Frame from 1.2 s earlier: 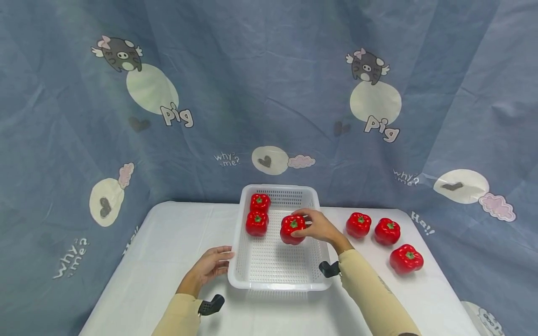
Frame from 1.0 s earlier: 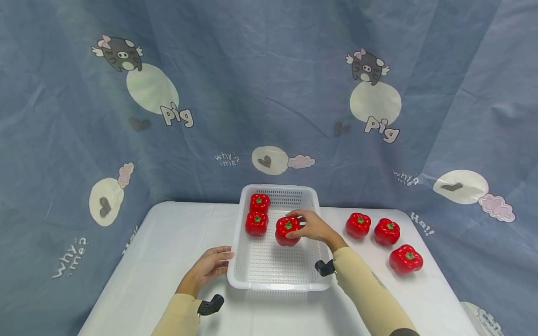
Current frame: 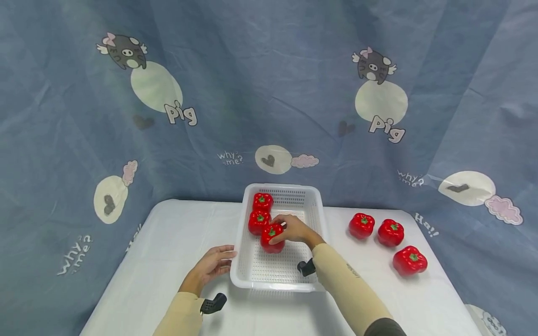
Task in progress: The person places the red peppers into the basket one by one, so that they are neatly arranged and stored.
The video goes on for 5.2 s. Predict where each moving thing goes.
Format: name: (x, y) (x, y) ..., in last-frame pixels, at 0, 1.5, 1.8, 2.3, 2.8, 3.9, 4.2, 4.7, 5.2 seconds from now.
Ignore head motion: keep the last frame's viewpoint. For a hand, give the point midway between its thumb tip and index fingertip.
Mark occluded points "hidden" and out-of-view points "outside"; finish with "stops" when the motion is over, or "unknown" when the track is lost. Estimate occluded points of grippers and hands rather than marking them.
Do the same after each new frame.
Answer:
red bell pepper: (272, 238) (260, 252) (260, 262) stops
right hand: (262, 232) (254, 241) (262, 237) (280, 228) (306, 221) (351, 217) (355, 217) (354, 218) (350, 220)

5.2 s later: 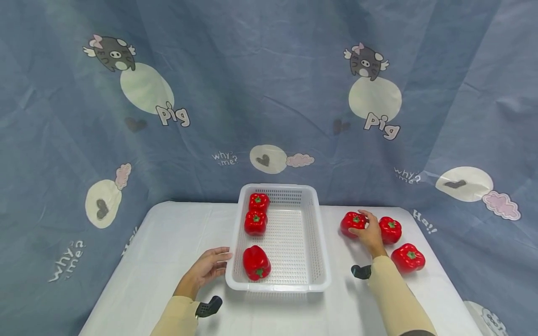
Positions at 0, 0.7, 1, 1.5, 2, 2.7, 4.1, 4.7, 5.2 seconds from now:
red bell pepper: (353, 224) (349, 226) (347, 224) (344, 214) (332, 201) (305, 200) (283, 208) stops
right hand: (346, 218) (344, 222) (342, 218) (341, 209) (328, 197) (300, 194) (277, 203) stops

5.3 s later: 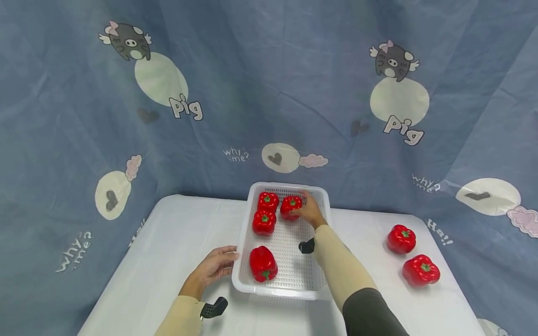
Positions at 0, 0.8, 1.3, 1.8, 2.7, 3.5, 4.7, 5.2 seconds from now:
red bell pepper: (421, 271) (421, 271) (421, 271) (421, 271) (421, 271) (423, 271) (416, 271) (404, 263)
right hand: (287, 201) (302, 199) (326, 206) (362, 222) (425, 255) (418, 262) (410, 262) (396, 255)

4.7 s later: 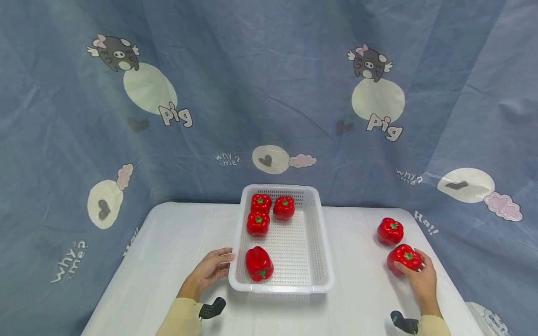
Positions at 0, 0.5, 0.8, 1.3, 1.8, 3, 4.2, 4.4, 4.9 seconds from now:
red bell pepper: (403, 260) (392, 254) (383, 247) (365, 232) (346, 225) (316, 220) (295, 224) (293, 226) (290, 229)
right hand: (399, 253) (385, 246) (376, 240) (357, 227) (338, 220) (307, 215) (286, 217) (284, 219) (280, 224)

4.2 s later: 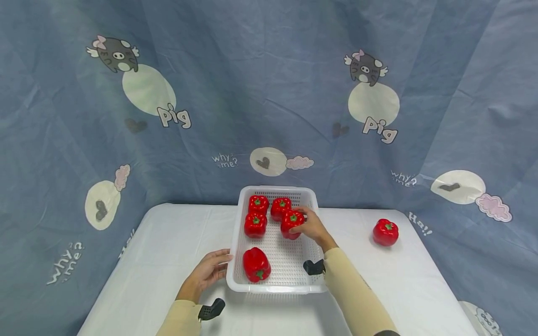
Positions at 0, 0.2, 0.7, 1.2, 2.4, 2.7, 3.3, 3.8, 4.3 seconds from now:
right hand: (284, 218) (281, 220) (278, 225) (276, 224) (296, 212) (304, 212) (335, 212) (364, 214) (378, 217)

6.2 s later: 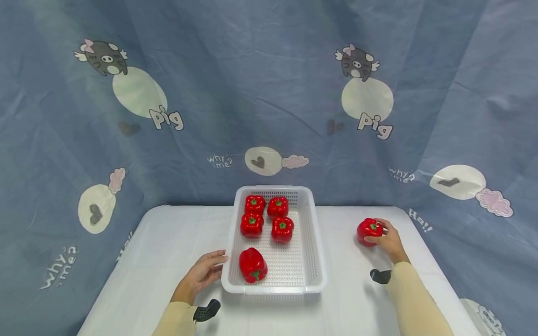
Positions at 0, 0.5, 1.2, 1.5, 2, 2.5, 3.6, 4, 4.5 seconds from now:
red bell pepper: (370, 232) (361, 230) (344, 228) (332, 231) (313, 238) (300, 241) (290, 248) (288, 252) (287, 257)
right hand: (362, 227) (354, 223) (339, 221) (326, 224) (306, 231) (293, 235) (283, 242) (280, 249) (279, 254)

